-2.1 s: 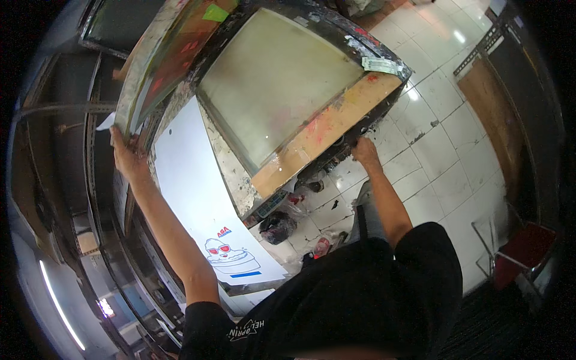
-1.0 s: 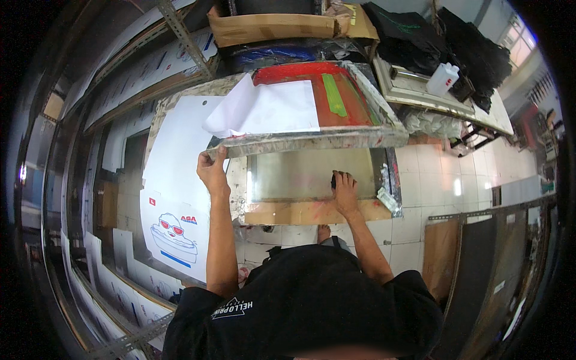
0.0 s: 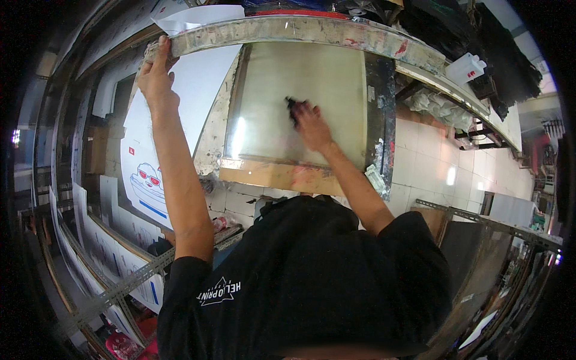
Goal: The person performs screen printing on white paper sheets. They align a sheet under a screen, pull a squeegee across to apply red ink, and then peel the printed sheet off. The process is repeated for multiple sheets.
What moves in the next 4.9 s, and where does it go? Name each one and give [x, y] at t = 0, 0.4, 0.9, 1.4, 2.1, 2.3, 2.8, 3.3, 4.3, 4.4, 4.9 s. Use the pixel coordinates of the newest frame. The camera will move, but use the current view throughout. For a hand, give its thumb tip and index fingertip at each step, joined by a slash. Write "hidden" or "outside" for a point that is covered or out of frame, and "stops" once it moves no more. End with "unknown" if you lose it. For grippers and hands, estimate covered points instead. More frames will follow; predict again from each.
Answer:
screen printing frame with red mesh: [297, 27] [297, 17] [311, 2] [384, 19] [189, 36] [210, 21] [280, 14] [307, 18] [287, 48] [288, 49] [301, 40]
small black rag: [294, 110] [356, 78] [327, 47] [264, 142] [335, 139] [320, 185] [370, 169] [412, 155] hidden hidden [425, 120]
small pale green paper packet: [375, 180] [375, 180] [375, 180] [375, 180] [375, 180] [375, 180] [377, 175] [409, 145] [422, 60] stops
left hand: [165, 41]/[163, 49] [163, 30]/[161, 42] [155, 21]/[155, 25] [151, 38]/[157, 27] [167, 15]/[173, 26] [175, 13]/[170, 22] [178, 12]/[170, 26] [158, 37]/[159, 38] [130, 57]/[138, 61] [132, 57]/[140, 60] [145, 45]/[144, 51]
right hand: [296, 125]/[296, 109] [350, 86]/[360, 74] [315, 53]/[323, 43] [272, 157]/[268, 136] [323, 157]/[331, 141] [320, 185]/[325, 184] [375, 182]/[388, 177] [408, 154]/[414, 151] [421, 68]/[433, 63] [424, 69]/[436, 67] [427, 101]/[425, 106]

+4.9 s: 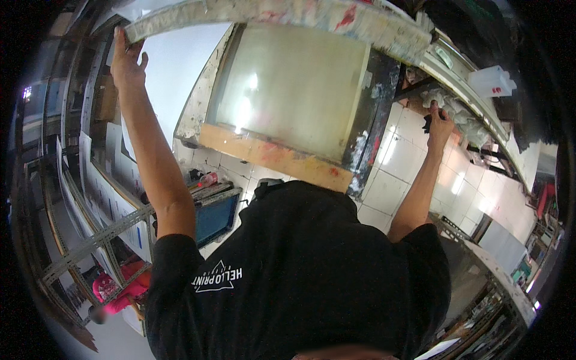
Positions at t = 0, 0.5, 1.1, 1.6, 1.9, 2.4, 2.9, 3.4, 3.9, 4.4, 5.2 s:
screen printing frame with red mesh: [288, 13] hidden hidden hidden [399, 25] [217, 21] [221, 19] [233, 30] [237, 24] stops
small black rag: [428, 122] [372, 205] [305, 164] hidden hidden hidden hidden hidden hidden hidden hidden
left hand: [119, 33]/[125, 32] [127, 15]/[136, 14] [139, 13]/[151, 10] [129, 25]/[142, 21] [137, 16]/[148, 19] [147, 25]/[153, 34] [174, 84]/[175, 80] [207, 162]/[208, 162] [198, 152]/[197, 150] [228, 170]/[231, 167] [238, 181]/[240, 184]
right hand: [434, 102]/[432, 106] [368, 209]/[379, 197] [302, 166]/[310, 164] [272, 139]/[283, 128] [258, 192]/[260, 172] [333, 44]/outside [325, 42]/outside [337, 69]/[363, 34] [340, 68]/[362, 30] [342, 68]/[363, 30] [337, 72]/[366, 31]

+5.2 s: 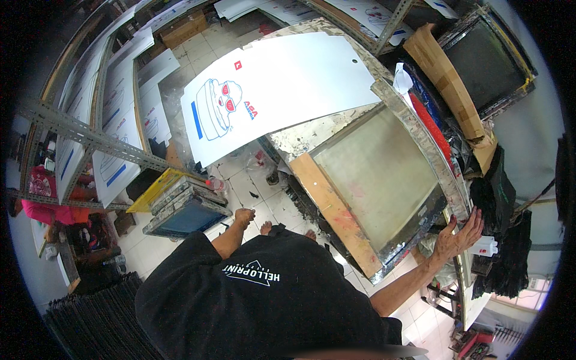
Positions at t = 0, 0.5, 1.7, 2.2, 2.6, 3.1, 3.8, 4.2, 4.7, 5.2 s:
screen printing frame with red mesh: [428, 139] [429, 139] [424, 133] [436, 141] [437, 139] [448, 126] [479, 161] [478, 180] [437, 163] [412, 172]
white printed pizza box sheet: [275, 85] [275, 85] [275, 85] [275, 85] [278, 94] [281, 106] [335, 190] [345, 207] [332, 199] [322, 201]
left hand: [254, 209]/[253, 213] [253, 214]/[253, 217] [249, 209]/[248, 212] [227, 154]/[234, 151] [224, 146]/[230, 142] [236, 163]/[236, 158] [274, 252]/[275, 250] [291, 270]/[293, 266] [300, 269]/[297, 272] [299, 271]/[302, 267]
right hand: [457, 215]/[476, 206] [456, 215]/[476, 207] [460, 212]/[478, 204] [466, 212]/[482, 202] [465, 205]/[483, 198] [478, 194]/[496, 187] [490, 194]/[508, 189] [502, 199]/[519, 195] [440, 223]/[459, 218] [398, 233]/[411, 230]

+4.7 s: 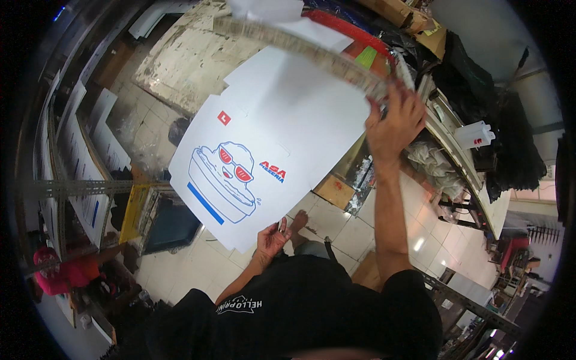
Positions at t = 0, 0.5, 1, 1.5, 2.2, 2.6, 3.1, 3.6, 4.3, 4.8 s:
screen printing frame with red mesh: [320, 36] [316, 67] [314, 65] [306, 43] [333, 30] [355, 31] [312, 25] [300, 20] [250, 9] outside
white printed pizza box sheet: [268, 139] [258, 145] [257, 147] [261, 141] [264, 130] [273, 132] [266, 135] stops
left hand: [275, 226]/[272, 229] [271, 227]/[273, 221] [271, 227]/[272, 221] [280, 223]/[288, 212] [190, 152]/[189, 144] [175, 140]/[178, 140] [176, 149]/[179, 149] [180, 156]/[184, 156] [187, 155]/[190, 156] [187, 159]/[191, 160]
right hand: [370, 94]/[391, 79] [340, 135]/[353, 126] [342, 130]/[357, 120] [354, 103]/[376, 87] [375, 74]/[400, 56] [391, 65]/[408, 46] [348, 29]/[360, 2] [323, 20]/outside [280, 9]/outside [273, 3]/outside

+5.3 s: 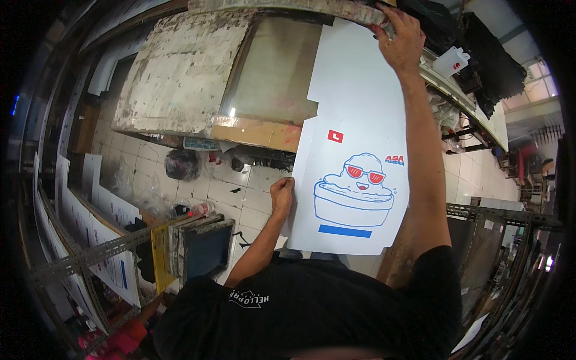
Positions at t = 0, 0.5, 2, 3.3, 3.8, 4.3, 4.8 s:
screen printing frame with red mesh: [301, 5] [295, 23] [303, 63] [296, 65] stops
white printed pizza box sheet: [358, 133] [353, 141] [367, 143] [367, 143] [364, 139] [359, 142] [360, 141]
left hand: [291, 179]/[295, 179] [287, 181]/[289, 183] [255, 141]/[245, 135] [244, 112]/[215, 106] stops
right hand: [371, 24]/[379, 6] [355, 51]/[364, 34] [326, 126]/[334, 105] [414, 213]/[427, 212] [416, 213]/[427, 212] [416, 187]/[422, 186] [417, 190]/[419, 188]

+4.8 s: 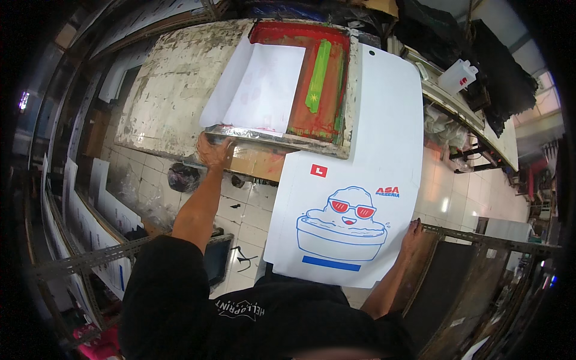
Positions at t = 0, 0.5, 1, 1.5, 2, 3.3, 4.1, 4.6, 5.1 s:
right hand: [416, 222]/[418, 219] [425, 231]/[427, 226] [424, 229]/[426, 225] [422, 226]/[423, 222] [419, 218]/[419, 215] stops

